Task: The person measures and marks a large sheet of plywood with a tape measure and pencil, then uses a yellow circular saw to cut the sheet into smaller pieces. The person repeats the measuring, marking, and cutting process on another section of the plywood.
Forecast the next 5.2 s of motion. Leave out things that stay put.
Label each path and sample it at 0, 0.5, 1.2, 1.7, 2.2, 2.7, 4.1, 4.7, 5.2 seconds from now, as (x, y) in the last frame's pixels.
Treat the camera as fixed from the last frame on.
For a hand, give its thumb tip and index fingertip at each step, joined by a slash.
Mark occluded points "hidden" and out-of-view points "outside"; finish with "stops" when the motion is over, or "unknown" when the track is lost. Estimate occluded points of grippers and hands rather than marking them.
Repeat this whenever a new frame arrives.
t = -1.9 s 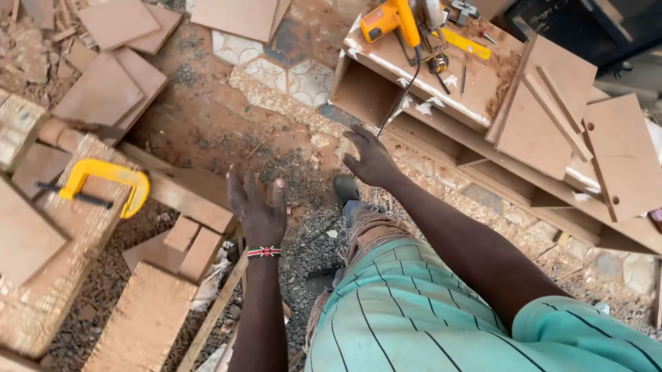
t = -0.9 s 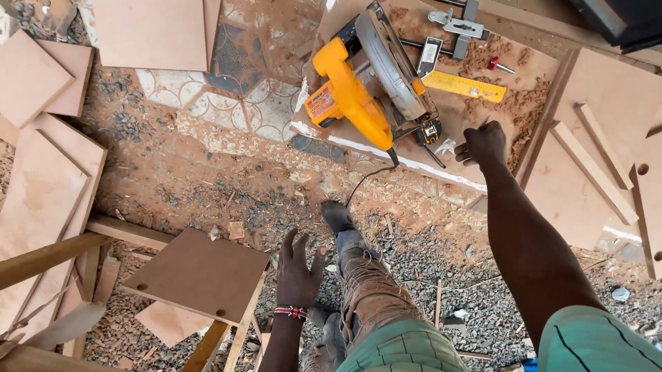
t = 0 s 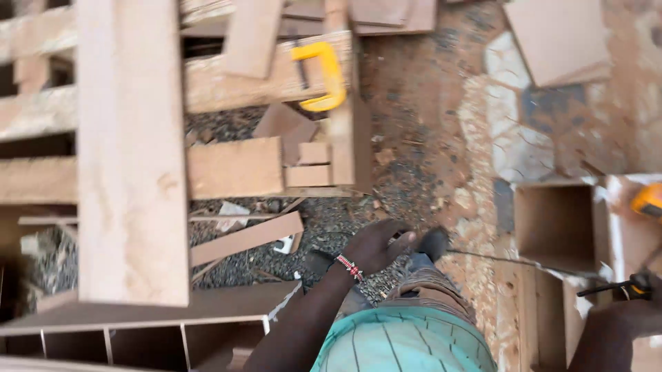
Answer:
silver pencil: (480, 329) (74, 272) (59, 233) (73, 117) (52, 146) (54, 201) (63, 174) (60, 170) (62, 164)
yellow and black tape measure: (638, 286) (167, 253) (150, 210) (134, 126) (136, 143) (145, 191) (162, 155) stops
long plywood sheet: (131, 134) (131, 134) (131, 134) (133, 129) (136, 119) (149, 174) (199, 186) stops
left hand: (412, 237)/(413, 231) (139, 266)/(169, 255) (180, 299)/(182, 302) (168, 288)/(183, 287) (165, 309)/(177, 304) outside (218, 164)/(175, 167) (222, 155)/(174, 164) (219, 166)/(174, 166)
right hand: (652, 278)/(650, 279) (202, 253)/(181, 226) (177, 199)/(162, 197) (180, 117)/(161, 105) (167, 134)/(151, 126) (173, 181)/(155, 178) (169, 154)/(152, 152) (167, 152)/(150, 149) (171, 153)/(153, 146)

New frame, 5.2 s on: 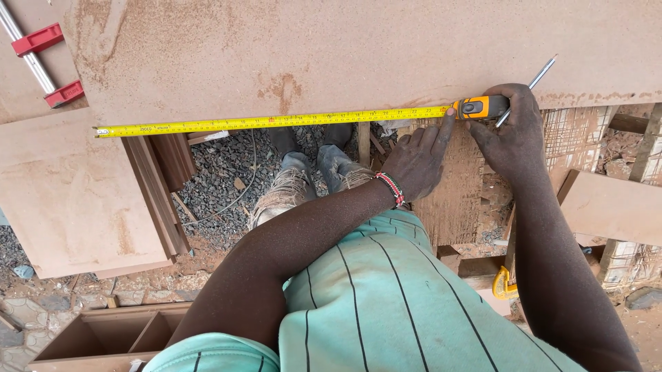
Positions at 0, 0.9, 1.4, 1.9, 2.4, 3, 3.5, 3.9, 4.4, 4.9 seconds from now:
silver pencil: (529, 88) (467, 95) (418, 99) (396, 100) (398, 108) stops
yellow and black tape measure: (480, 107) (457, 114) (493, 112) stops
left hand: (439, 161)/(450, 115) (439, 167)/(448, 120) (438, 167)/(440, 148) (440, 172)/(440, 158) stops
right hand: (474, 122)/(490, 97) (447, 110)/(466, 42) (392, 150)/(390, 89) (376, 98)/(367, 103) (373, 116)/(372, 111) (374, 116)/(374, 111) (371, 113)/(369, 109) stops

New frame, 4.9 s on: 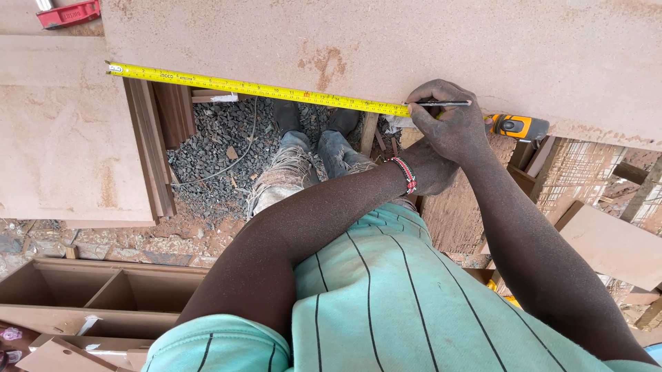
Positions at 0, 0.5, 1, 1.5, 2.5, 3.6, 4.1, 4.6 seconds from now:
silver pencil: (440, 103) (440, 104) (440, 102) (470, 106) outside outside outside outside
yellow and black tape measure: (519, 127) (519, 127) (522, 126) (520, 126) outside outside outside outside
left hand: (459, 165)/(457, 163) (460, 165)/(458, 163) (461, 166)/(458, 162) (451, 168)/(457, 153) outside outside outside outside
right hand: (411, 102)/(409, 98) (412, 103)/(408, 99) (413, 102)/(410, 98) (439, 98)/(438, 91) outside outside outside outside

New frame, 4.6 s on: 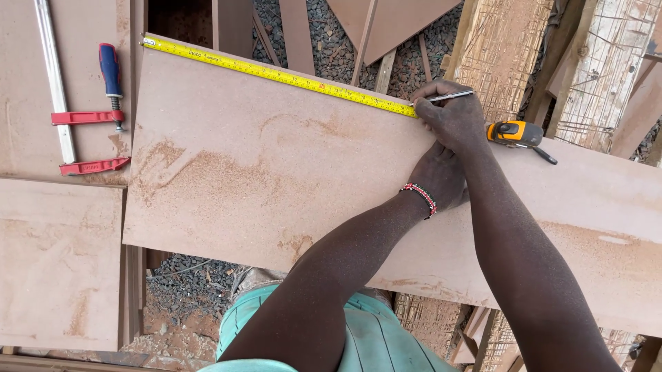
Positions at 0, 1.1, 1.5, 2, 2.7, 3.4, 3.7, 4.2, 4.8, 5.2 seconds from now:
silver pencil: (446, 97) (443, 101) (493, 108) (504, 153) (558, 331) (513, 285) (494, 265) (454, 224) stops
yellow and black tape measure: (515, 133) (515, 133) (526, 133) (489, 149) (565, 279) stops
short plywood strip: outside outside outside outside outside outside outside (420, 203) (422, 197) (421, 196)
left hand: (472, 184)/(466, 162) (471, 181)/(462, 167) (487, 185)/(485, 132) (449, 226)/(454, 173) (422, 272)/(428, 222) (412, 275)/(425, 233) (390, 250)/(393, 202) (373, 219)/(382, 174) (369, 255)/(405, 195) (369, 253)/(404, 191)
right hand: (421, 102)/(412, 97) (421, 100)/(411, 95) (475, 86)/(465, 72) (488, 135)/(499, 139) (577, 320)/(583, 323) (562, 355)/outside (555, 349)/outside (377, 238)/(437, 215) (369, 221)/(450, 214) (369, 219)/(446, 215)

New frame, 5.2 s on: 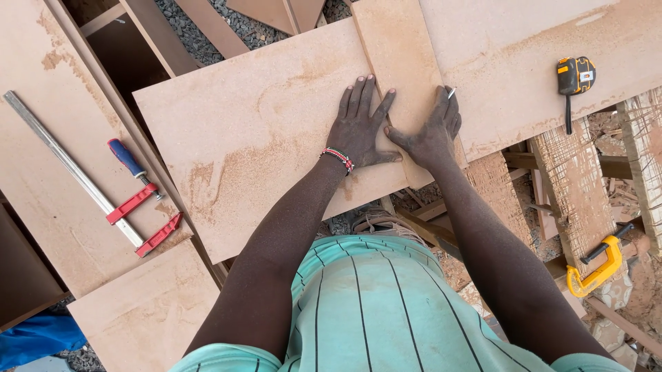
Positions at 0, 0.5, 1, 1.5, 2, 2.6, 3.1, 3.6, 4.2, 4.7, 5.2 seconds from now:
silver pencil: (451, 94) (452, 94) (451, 95) (451, 94) (451, 95) (460, 88) (464, 100) stops
yellow C-clamp: (598, 267) (598, 267) (598, 267) (598, 267) (598, 267) (598, 267) (598, 267) (602, 261) outside (585, 297) (510, 238)
left hand: (400, 160)/(394, 91) (399, 163)/(394, 92) (398, 163)/(393, 92) (398, 161)/(394, 91) (399, 160)/(394, 91) (400, 162)/(394, 91) (396, 162)/(387, 88) (399, 105)/(356, 78) (614, 214)/(607, 194) (614, 262)/(583, 252) (520, 240)/(501, 214)
right hand: (382, 130)/(439, 88) (386, 129)/(439, 88) (386, 131)/(438, 89) (385, 129)/(439, 86) (386, 130)/(439, 87) (407, 108)/(445, 84) (508, 160)/(518, 154) (563, 275)/(590, 264) outside (563, 292)/(543, 260) (490, 233)/(487, 217)

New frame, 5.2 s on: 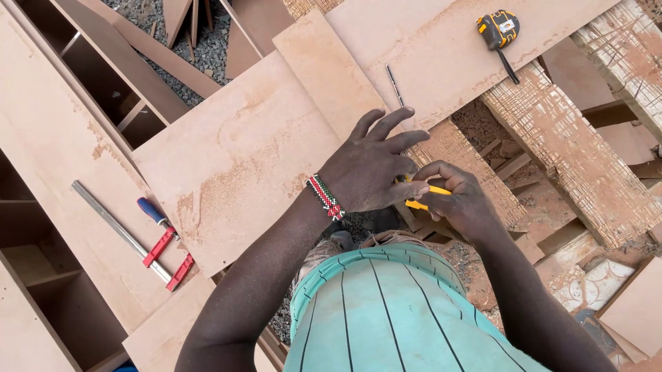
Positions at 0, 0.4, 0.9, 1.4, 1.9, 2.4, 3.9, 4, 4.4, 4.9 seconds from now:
yellow C-clamp: (426, 192) (407, 176) (416, 173) (400, 162) (395, 154) (393, 151) hidden hidden (395, 145) (384, 132)
left hand: (428, 190)/(414, 172) (395, 168)/(383, 167) (425, 169)/(413, 167) (399, 113)/(377, 117) (388, 158)/(375, 121) (407, 96)/(399, 51) (393, 141)/(391, 104) (371, 135)/(381, 111) (387, 137)/(381, 129) (403, 133)/(373, 112)
right hand: (420, 195)/(416, 181) (414, 182)/(416, 166) (402, 176)/(407, 163) (400, 165)/(405, 159) (394, 154)/(399, 147) (385, 150)/(393, 143) (390, 137)/(389, 131) (390, 134)/(387, 130) (387, 145)/(393, 133) (399, 134)/(388, 126)

